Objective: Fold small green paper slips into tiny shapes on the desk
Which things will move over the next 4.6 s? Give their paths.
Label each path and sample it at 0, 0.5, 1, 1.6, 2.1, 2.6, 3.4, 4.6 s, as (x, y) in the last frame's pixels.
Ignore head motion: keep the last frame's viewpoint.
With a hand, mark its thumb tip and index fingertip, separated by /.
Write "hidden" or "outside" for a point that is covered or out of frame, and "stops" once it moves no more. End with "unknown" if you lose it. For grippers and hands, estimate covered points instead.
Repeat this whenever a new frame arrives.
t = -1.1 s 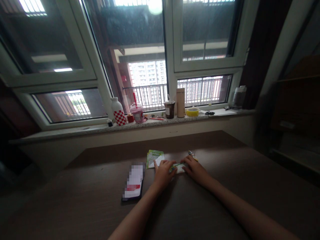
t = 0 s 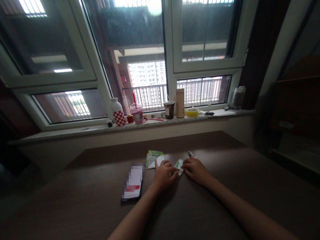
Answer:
left hand: (178, 172)/(179, 172) (176, 171)/(177, 169) (176, 173)/(176, 168) stops
right hand: (185, 169)/(181, 169) (183, 170)/(178, 166) (182, 170)/(177, 168) (181, 172)/(175, 168) (180, 171)/(175, 168) (180, 171)/(175, 169) (181, 172)/(175, 169) (180, 178)/(175, 169)

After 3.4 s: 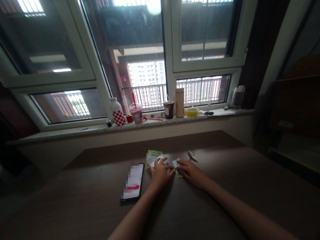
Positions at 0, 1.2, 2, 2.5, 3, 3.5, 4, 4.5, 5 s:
right hand: (180, 171)/(175, 169) (180, 178)/(174, 169) stops

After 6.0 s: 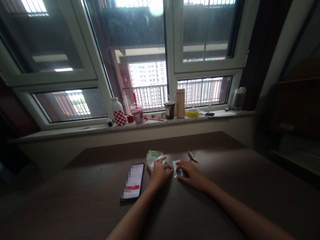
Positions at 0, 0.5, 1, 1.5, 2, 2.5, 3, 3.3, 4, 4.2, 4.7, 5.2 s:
right hand: (179, 178)/(176, 172) (179, 178)/(175, 170) (178, 178)/(175, 171) (178, 178)/(175, 171) (178, 178)/(175, 171) (178, 178)/(175, 171) (179, 171)/(174, 168) (180, 171)/(174, 165) (180, 167)/(178, 167) (180, 168)/(179, 167) (181, 167)/(179, 166) (181, 171)/(179, 167)

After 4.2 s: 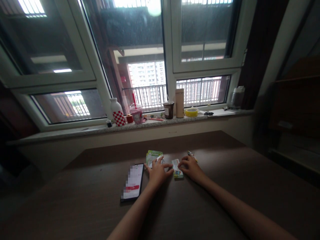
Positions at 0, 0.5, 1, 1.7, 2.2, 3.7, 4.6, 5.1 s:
right hand: (180, 167)/(178, 167) (181, 166)/(179, 166) (181, 171)/(179, 166) (184, 178)/(179, 167) (183, 168)/(182, 169) (182, 164)/(179, 162) (181, 170)/(179, 165) (183, 177)/(179, 167)

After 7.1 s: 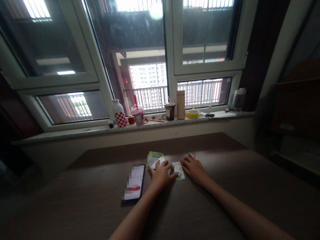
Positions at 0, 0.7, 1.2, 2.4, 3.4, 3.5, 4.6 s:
right hand: (183, 167)/(180, 162) (182, 168)/(180, 165) (184, 174)/(180, 167) (184, 171)/(182, 171) (182, 168)/(180, 163) (182, 168)/(180, 163) (184, 172)/(181, 169)

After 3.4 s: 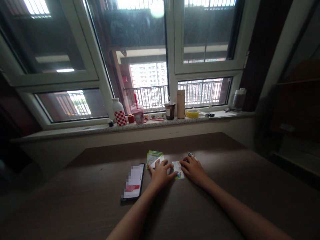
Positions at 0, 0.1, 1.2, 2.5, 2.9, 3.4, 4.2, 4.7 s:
right hand: (182, 167)/(179, 163) (182, 168)/(180, 163) (183, 172)/(181, 168) (181, 168)/(178, 164) (181, 169)/(179, 165) (184, 178)/(180, 167) (184, 171)/(181, 170) (183, 167)/(179, 165)

